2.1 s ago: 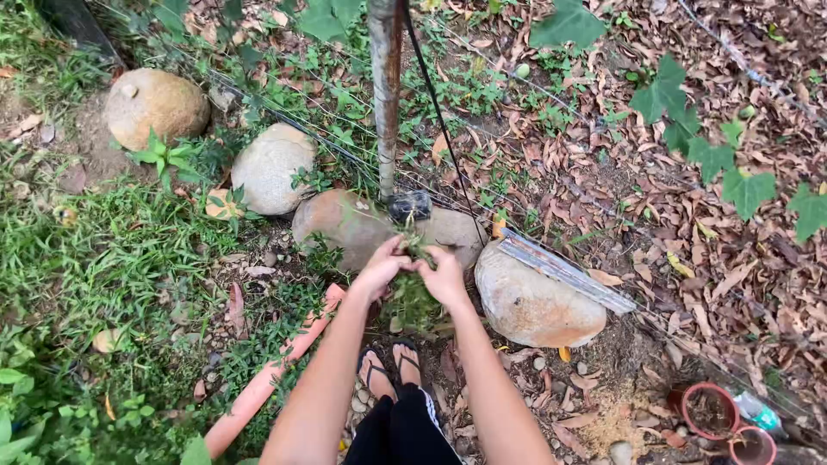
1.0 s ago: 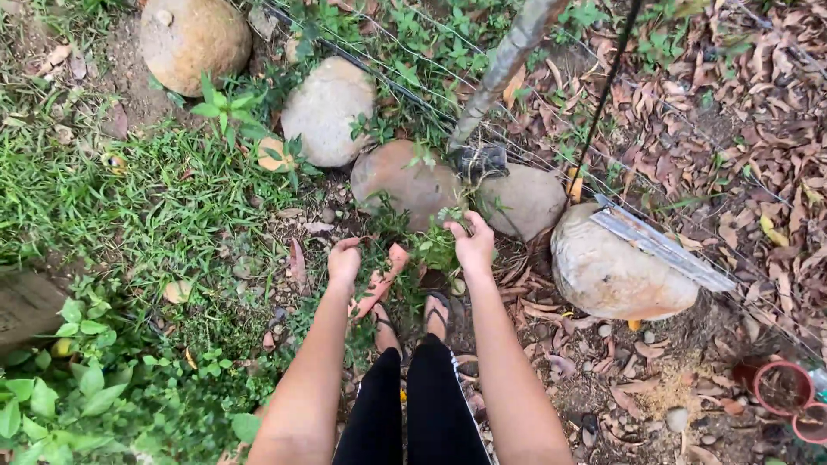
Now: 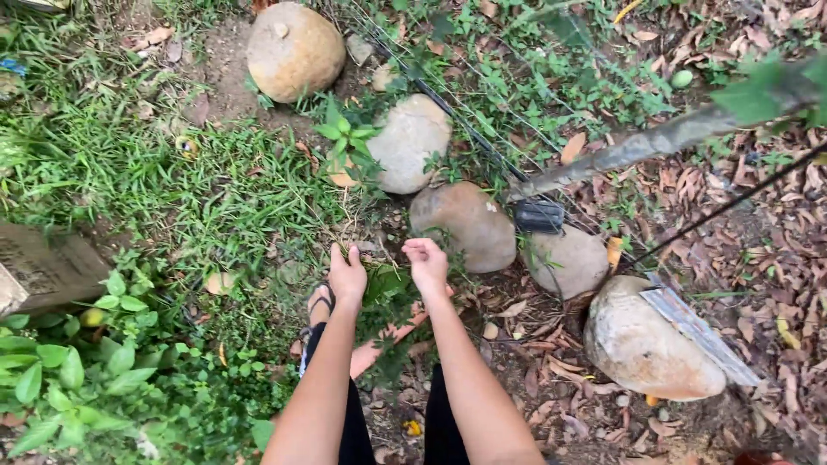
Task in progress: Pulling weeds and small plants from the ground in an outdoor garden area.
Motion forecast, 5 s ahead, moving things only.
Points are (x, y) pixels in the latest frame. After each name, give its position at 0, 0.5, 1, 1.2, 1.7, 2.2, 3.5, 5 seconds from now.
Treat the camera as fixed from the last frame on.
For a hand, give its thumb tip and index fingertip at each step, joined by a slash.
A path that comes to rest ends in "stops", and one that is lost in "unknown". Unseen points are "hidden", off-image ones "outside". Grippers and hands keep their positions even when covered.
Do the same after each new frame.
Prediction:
bunch of leafy weeds with roots: (375, 278) (365, 279) (377, 291) (384, 312) (403, 342) (419, 321) (426, 310) (418, 355)
left hand: (353, 247)/(346, 245) (355, 250)/(341, 247) (349, 277)/(339, 273) (355, 304)/(342, 307) (386, 334)/(367, 335) (400, 308)/(383, 312) (415, 300)/(403, 303) (408, 346)/(389, 339)
right hand: (410, 247)/(409, 241) (385, 238)/(381, 231) (385, 248)/(387, 247) (392, 261)/(391, 259) (408, 280)/(400, 277) (414, 271)/(413, 267) (417, 270)/(410, 262) (416, 323)/(414, 325)

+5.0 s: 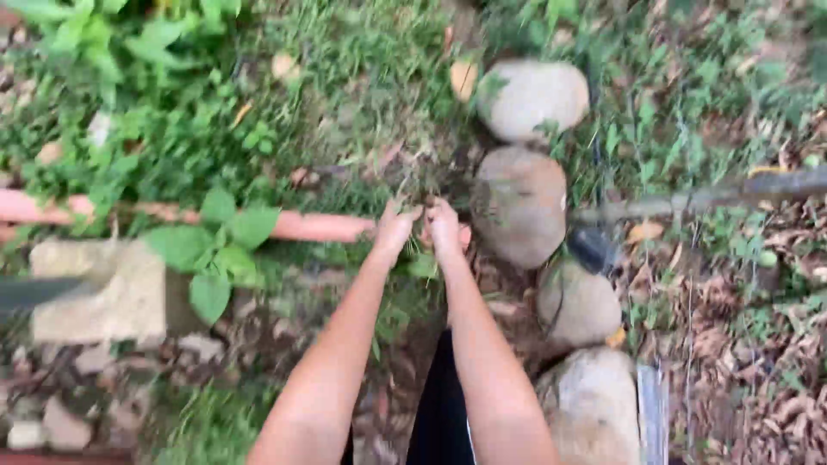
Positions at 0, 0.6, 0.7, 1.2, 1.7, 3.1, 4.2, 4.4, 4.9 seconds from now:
bunch of leafy weeds with roots: (412, 235) (425, 389) (417, 422) outside outside hidden hidden hidden hidden
bunch of long trailing weeds: hidden hidden hidden hidden hidden (401, 269) (440, 261) (442, 257) (434, 259)
left hand: (415, 214)/(399, 203) (476, 351)/(446, 311) (473, 384)/(443, 342) outside outside (391, 277)/(379, 271) (427, 260)/(431, 261) (436, 259)/(440, 261) (435, 261)/(436, 259)
right hand: (430, 213)/(424, 217) (476, 344)/(481, 310) (482, 388)/(491, 356) outside outside (445, 288)/(444, 268) (452, 260)/(450, 261) (445, 265)/(444, 265) (443, 263)/(441, 263)

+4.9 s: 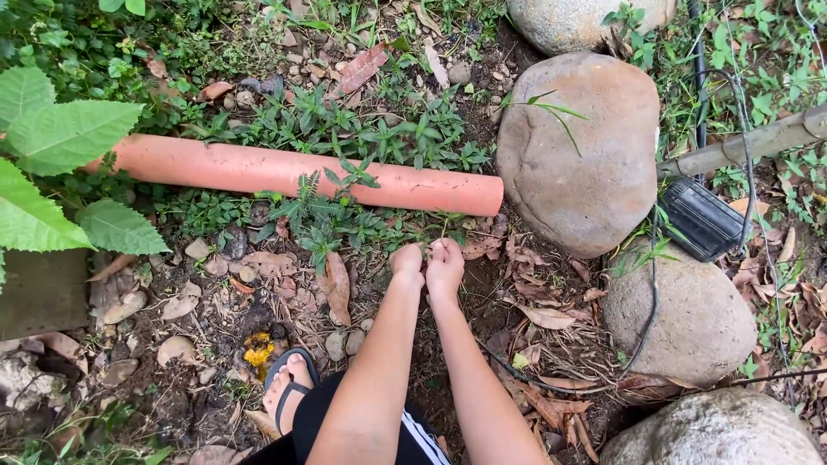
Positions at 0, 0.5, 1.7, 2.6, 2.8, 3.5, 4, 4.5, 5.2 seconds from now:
bunch of long trailing weeds: (420, 238) (388, 235) (350, 282) (331, 304) (346, 315) (288, 334) (282, 330) (323, 283) (335, 291)
left hand: (421, 246)/(423, 242) (394, 247)/(394, 247) (340, 283)/(345, 286) (287, 298)/(290, 295) (315, 284)/(324, 281) (234, 349)/(243, 346) (216, 354)/(231, 351) (284, 298)/(295, 292) (333, 293)/(329, 299)
right hand: (437, 243)/(433, 243) (400, 234)/(399, 235) (339, 297)/(337, 290) (371, 281)/(375, 275) (370, 271)/(372, 264) (253, 299)/(238, 280) (289, 275)/(315, 257) (331, 279)/(342, 280) (317, 352)/(325, 323)

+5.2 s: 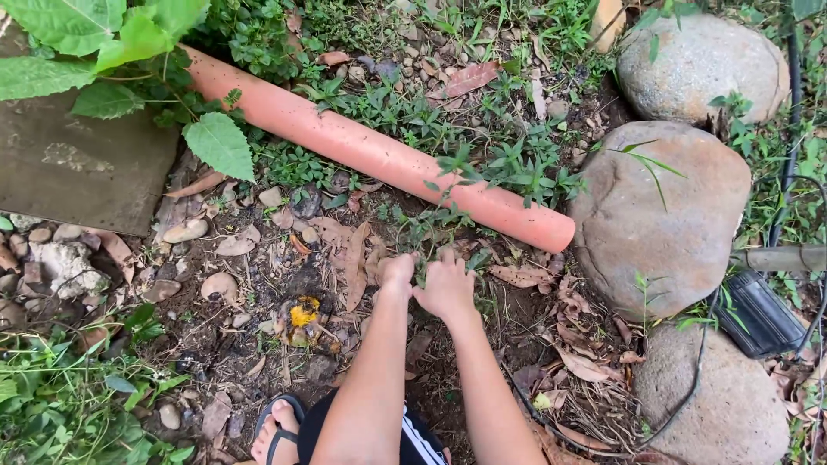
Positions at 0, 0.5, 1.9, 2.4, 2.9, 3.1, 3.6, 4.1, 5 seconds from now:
bunch of long trailing weeds: (429, 245) (434, 294) (434, 274) (422, 245) (497, 194) (675, 147) hidden hidden hidden
left hand: (415, 250)/(406, 256) (428, 262)/(415, 268) (440, 281)/(437, 285) (399, 324)/(396, 326) (361, 385)/(360, 341) outside/(352, 422) unknown
right hand: (413, 284)/(425, 264) (441, 229)/(447, 238) (458, 254)/(449, 242) (414, 300)/(411, 303) (453, 284)/(430, 287) (516, 300)/(470, 300) unknown

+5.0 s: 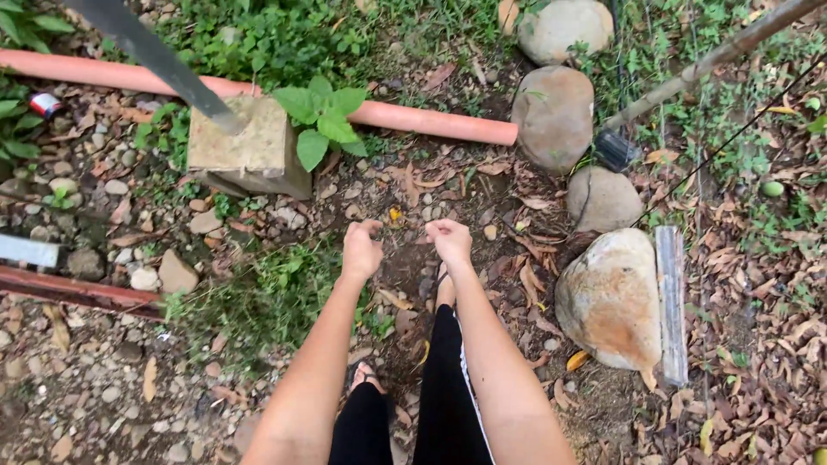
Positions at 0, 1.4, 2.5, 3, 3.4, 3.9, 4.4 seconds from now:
left hand: (380, 243)/(378, 224) (419, 178)/(415, 179) (425, 193)/(422, 192) (427, 194)/(425, 192) (433, 189)/(429, 189) (414, 191)/(414, 192) (414, 191)/(415, 192)
right hand: (428, 227)/(429, 226) (441, 186)/(442, 177) (437, 187)/(439, 185) (438, 185)/(438, 184) (437, 190)/(437, 187) (428, 172)/(433, 167) (431, 186)/(431, 186)

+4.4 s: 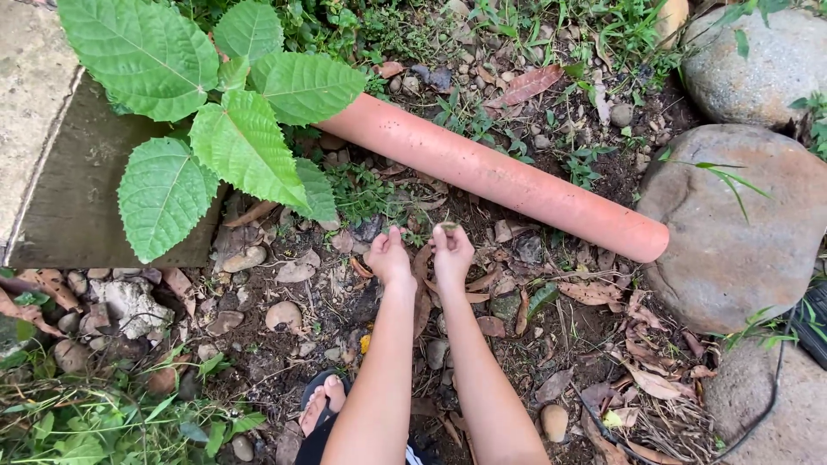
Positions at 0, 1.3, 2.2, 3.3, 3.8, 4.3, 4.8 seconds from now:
small tuft of green weeds: (375, 200) (422, 215) (386, 203) (419, 201) (420, 207) (441, 203) outside
left hand: (392, 227)/(394, 230) (428, 236)/(430, 236) (407, 226)/(399, 220) (410, 219)/(412, 221) (420, 229)/(416, 230) (419, 228)/(421, 213) (253, 135)/(264, 158)
right hand: (436, 227)/(435, 227) (440, 260)/(439, 253) (444, 214)/(446, 213) (445, 222)/(442, 229) (429, 241)/(423, 229) (450, 233)/(457, 218) (465, 154)/(455, 150)

